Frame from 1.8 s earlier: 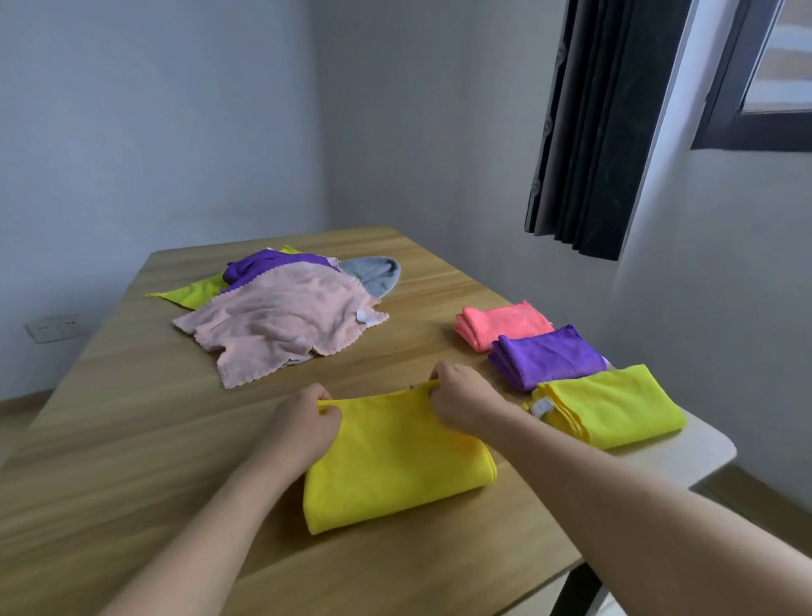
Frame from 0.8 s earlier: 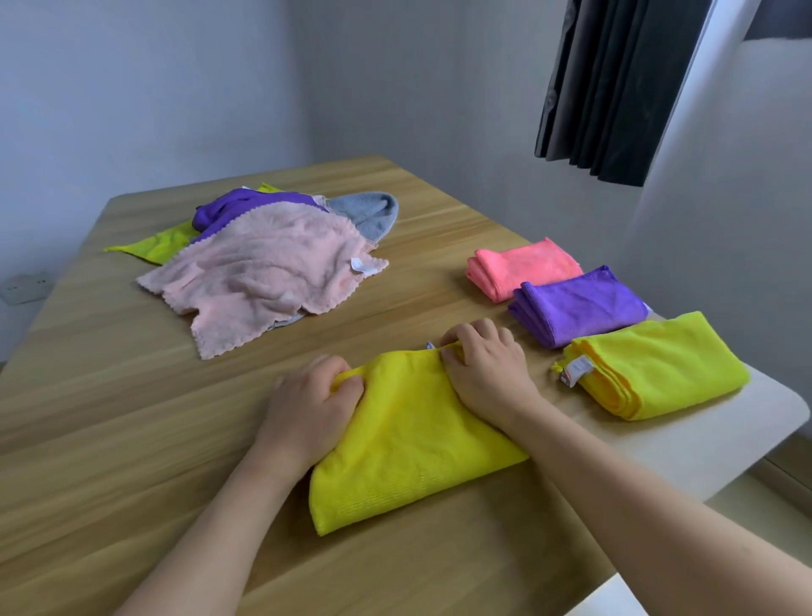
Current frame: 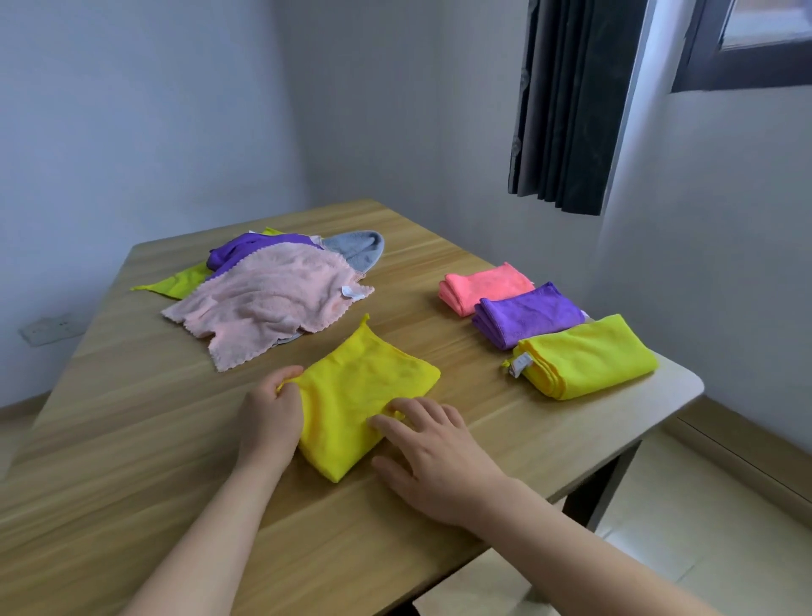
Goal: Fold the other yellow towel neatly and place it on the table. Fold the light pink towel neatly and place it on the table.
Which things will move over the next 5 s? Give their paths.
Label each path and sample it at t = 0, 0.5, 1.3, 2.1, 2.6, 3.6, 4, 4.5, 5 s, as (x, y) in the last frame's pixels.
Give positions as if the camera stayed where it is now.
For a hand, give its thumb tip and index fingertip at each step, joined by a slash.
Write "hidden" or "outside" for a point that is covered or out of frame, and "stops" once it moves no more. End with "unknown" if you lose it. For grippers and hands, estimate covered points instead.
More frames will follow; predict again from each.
yellow towel: (355, 394) (371, 406) (365, 409) (374, 397) (374, 399) (481, 438) (478, 444) stops
left hand: (287, 386)/(300, 364) (302, 465)/(331, 408) (339, 437)/(338, 426) (322, 378)/(329, 368) (333, 367)/(341, 375) (434, 417)/(430, 415) (390, 386)/(394, 392) (313, 385)/(304, 367) (294, 351)/(293, 336)
right hand: (376, 457)/(373, 420) (415, 485)/(410, 418) (410, 423)/(414, 424) (412, 369)/(421, 352) (414, 384)/(412, 379) (535, 394)/(509, 382) (505, 364)/(488, 343) (386, 370)/(391, 337) (347, 342)/(360, 319)

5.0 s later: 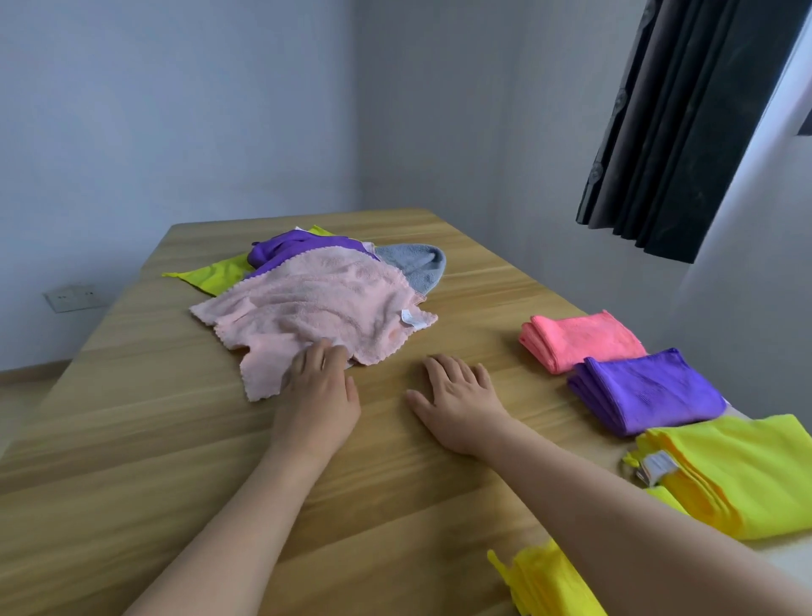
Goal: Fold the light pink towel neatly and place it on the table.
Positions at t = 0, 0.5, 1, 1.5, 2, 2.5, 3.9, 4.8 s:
light pink towel: (313, 309) (305, 303) (302, 317) (424, 296) (633, 451) (686, 485) hidden hidden
left hand: (342, 388)/(343, 368) (330, 342)/(332, 351) (345, 337)/(339, 345) (384, 133)/(425, 112) (510, 289)/(550, 291) (587, 424)/(552, 345) unknown
right hand: (410, 388)/(424, 357) (422, 328)/(415, 318) (464, 289)/(457, 294) (545, 166)/(539, 162) (742, 174)/(693, 184) (811, 225)/(759, 244) unknown

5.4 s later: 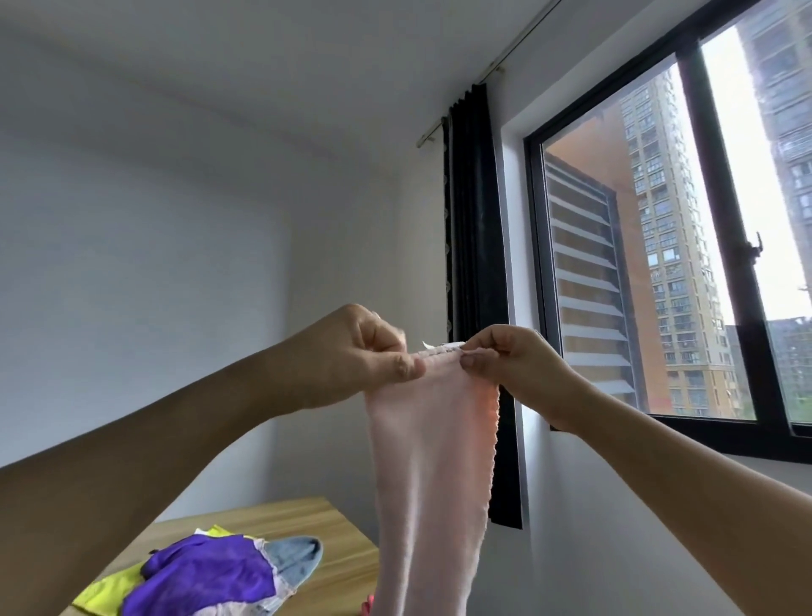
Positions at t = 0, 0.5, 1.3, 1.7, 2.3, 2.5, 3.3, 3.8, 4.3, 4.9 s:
light pink towel: (431, 483) (400, 475) (382, 514) (389, 538) (289, 512) (285, 527) outside outside outside outside
left hand: (425, 365)/(370, 385) (372, 321)/(351, 334) (342, 365)/(327, 369) (320, 434)/(322, 425) (245, 425)/(249, 424) (251, 472)/(242, 470) outside outside outside outside
right hand: (463, 361)/(463, 359) (453, 356)/(468, 361) (427, 371)/(456, 406) (407, 403)/(424, 441) (333, 420)/(332, 431) (331, 453)/(330, 461) outside outside outside outside

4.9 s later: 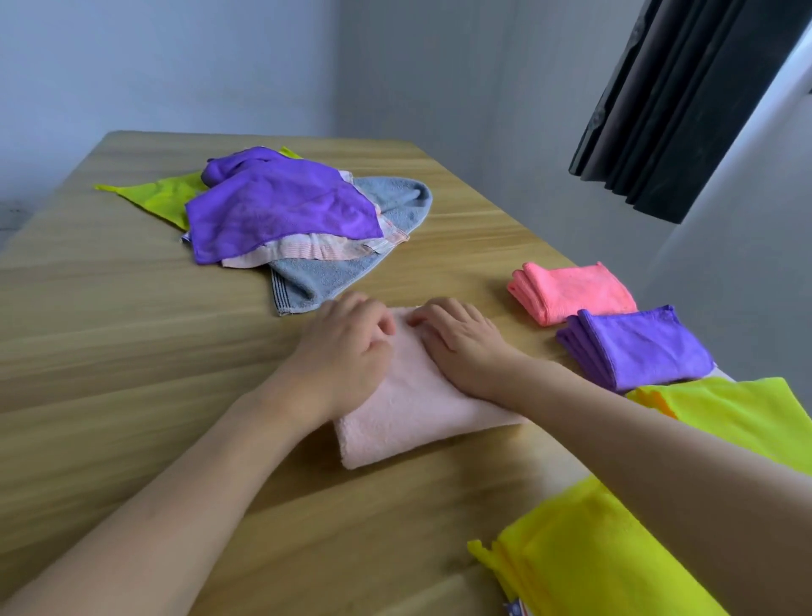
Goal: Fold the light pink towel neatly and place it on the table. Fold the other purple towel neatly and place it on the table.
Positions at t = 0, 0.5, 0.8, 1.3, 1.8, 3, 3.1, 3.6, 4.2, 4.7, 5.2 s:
light pink towel: (412, 396) (408, 388) (415, 382) (408, 361) (427, 402) (442, 399) (455, 404) (510, 423) (503, 441) stops
left hand: (380, 336)/(391, 328) (436, 397)/(393, 311) (411, 385)/(394, 335) (389, 418)/(402, 387) (379, 415)/(345, 429) (386, 374)/(361, 372) (404, 380)/(375, 378) (475, 412)/(435, 399) (396, 357)/(369, 332) (344, 296)/(326, 280) (330, 243)/(319, 234)
right hand: (422, 332)/(409, 319) (422, 323)/(420, 298) (436, 364)/(424, 340) (493, 428)/(453, 354) (504, 384)/(520, 396) (503, 353)/(482, 339) (515, 357)/(492, 338) (573, 378)/(551, 354) (482, 335)/(477, 308) (388, 308)/(413, 282) (375, 258)/(372, 237)

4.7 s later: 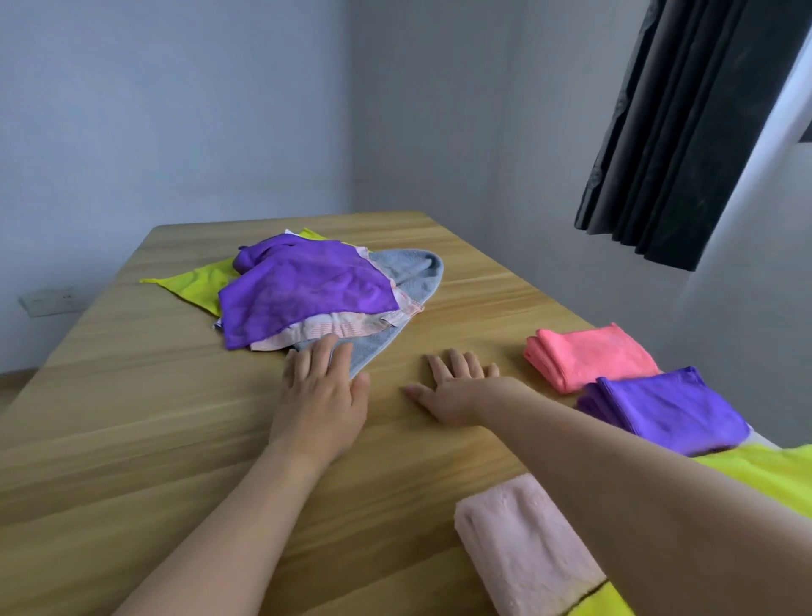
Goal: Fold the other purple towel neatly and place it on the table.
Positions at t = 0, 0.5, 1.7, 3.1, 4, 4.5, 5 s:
purple towel: (302, 283) (302, 283) (305, 279) (463, 198) hidden hidden hidden
left hand: (364, 377)/(346, 359) (349, 323)/(339, 314) (356, 307)/(374, 286) outside unknown
right hand: (407, 383)/(429, 354) (391, 333)/(388, 313) (379, 315)/(392, 318) outside unknown

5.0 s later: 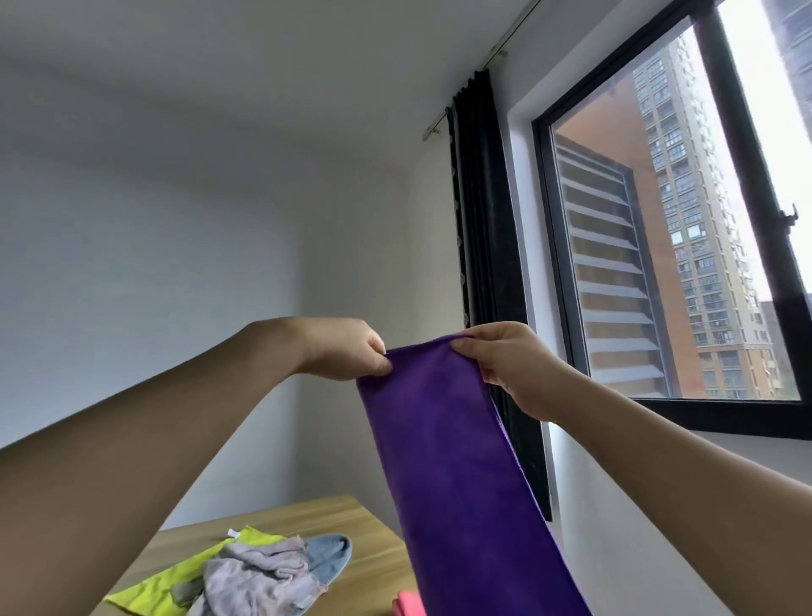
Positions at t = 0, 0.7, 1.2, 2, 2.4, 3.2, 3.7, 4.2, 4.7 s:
purple towel: (463, 483) (336, 491) (280, 527) outside outside outside outside outside (317, 552)
left hand: (390, 362)/(379, 381) (276, 399)/(284, 399) (265, 441)/(258, 439) outside outside outside outside outside (289, 599)/(291, 593)
right hand: (450, 346)/(444, 345) (359, 394)/(355, 393) (328, 427)/(329, 424) outside outside outside outside outside (346, 594)/(341, 594)

